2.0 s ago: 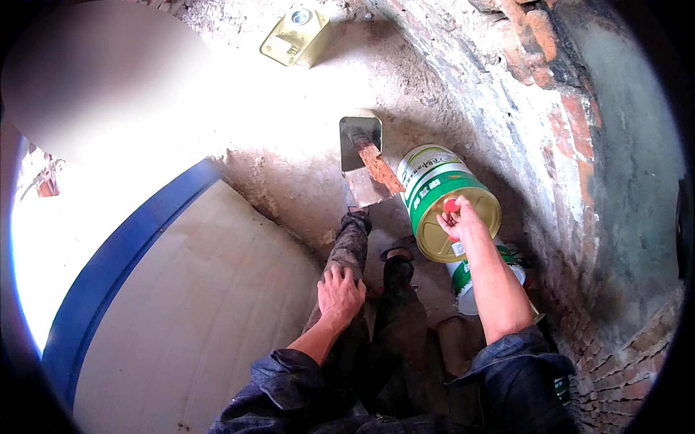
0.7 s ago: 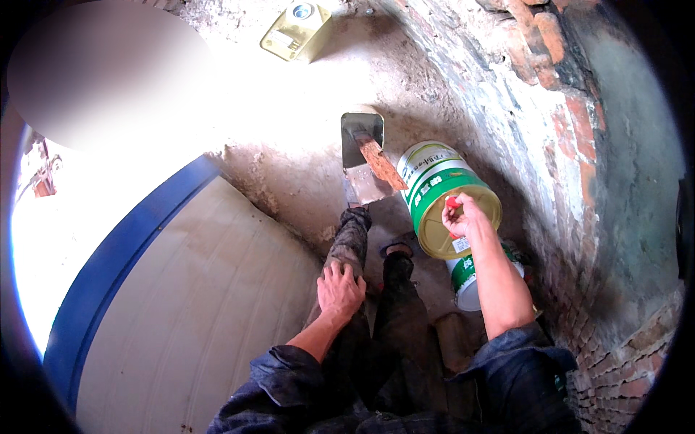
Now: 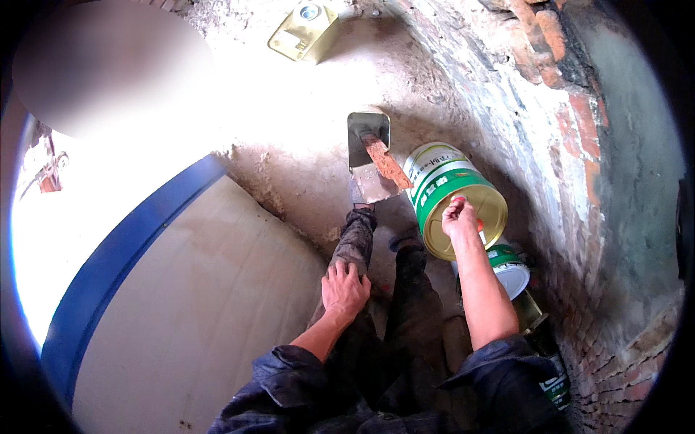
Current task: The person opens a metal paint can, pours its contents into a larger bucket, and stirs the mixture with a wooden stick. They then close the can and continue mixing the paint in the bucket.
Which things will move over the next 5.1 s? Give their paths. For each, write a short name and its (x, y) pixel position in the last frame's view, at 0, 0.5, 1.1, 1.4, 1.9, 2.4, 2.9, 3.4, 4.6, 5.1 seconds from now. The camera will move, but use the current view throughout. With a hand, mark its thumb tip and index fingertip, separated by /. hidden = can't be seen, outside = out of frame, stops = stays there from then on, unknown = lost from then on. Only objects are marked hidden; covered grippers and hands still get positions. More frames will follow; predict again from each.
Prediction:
left hand: (364, 277)/(351, 268) (373, 281)/(359, 273) (374, 281)/(360, 275) (374, 282)/(360, 276) (372, 282)/(359, 276) (373, 281)/(359, 274) (376, 280)/(362, 273) (447, 221)/(420, 191) stops
right hand: (463, 195)/(460, 198) (456, 201)/(462, 201) (456, 198)/(456, 202) (462, 193)/(466, 195) (466, 200)/(459, 204) (453, 205)/(463, 194) (456, 203)/(458, 201) (449, 197)/(452, 196) (457, 202)/(458, 204) (459, 206)/(461, 208)

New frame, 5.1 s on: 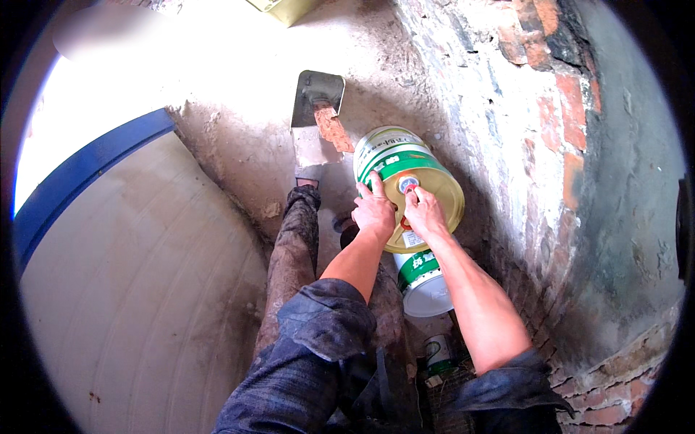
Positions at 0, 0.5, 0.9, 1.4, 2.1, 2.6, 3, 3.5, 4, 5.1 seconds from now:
small red plastic cap: (410, 189) (412, 192) (411, 185) (408, 188) (442, 202) (441, 210) (440, 217) stops
left hand: (393, 210)/(368, 173) (380, 218)/(365, 187) (323, 296)/(316, 276) (327, 316)/(319, 302) (331, 316)/(322, 303) (332, 316)/(324, 303) (336, 316)/(327, 303) (332, 314)/(323, 300) (309, 295)/(304, 279) (303, 148)/(302, 140)
right hand: (409, 193)/(411, 197) (414, 203)/(416, 201) (406, 190)/(426, 187) (411, 198)/(413, 186) (438, 207)/(446, 205) (416, 201)/(415, 191) (403, 203)/(409, 183) (407, 182)/(404, 183) (407, 182)/(407, 189) (415, 303)/(422, 296)

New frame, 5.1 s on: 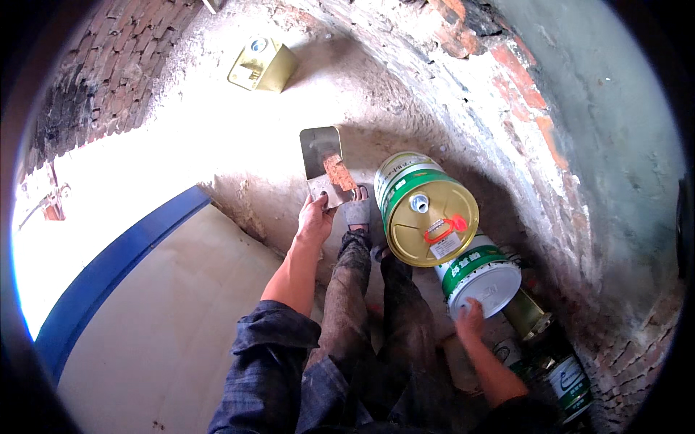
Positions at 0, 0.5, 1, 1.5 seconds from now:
small red plastic cap: (459, 222) (459, 222) (463, 226) (495, 290)
left hand: (323, 194)/(321, 188) (291, 188)/(295, 182) (327, 266)/(328, 260) (442, 260)/(438, 236)
right hand: (462, 309)/(467, 301) (418, 327)/(422, 316) (452, 228)/(464, 220) (485, 289)/(497, 284)

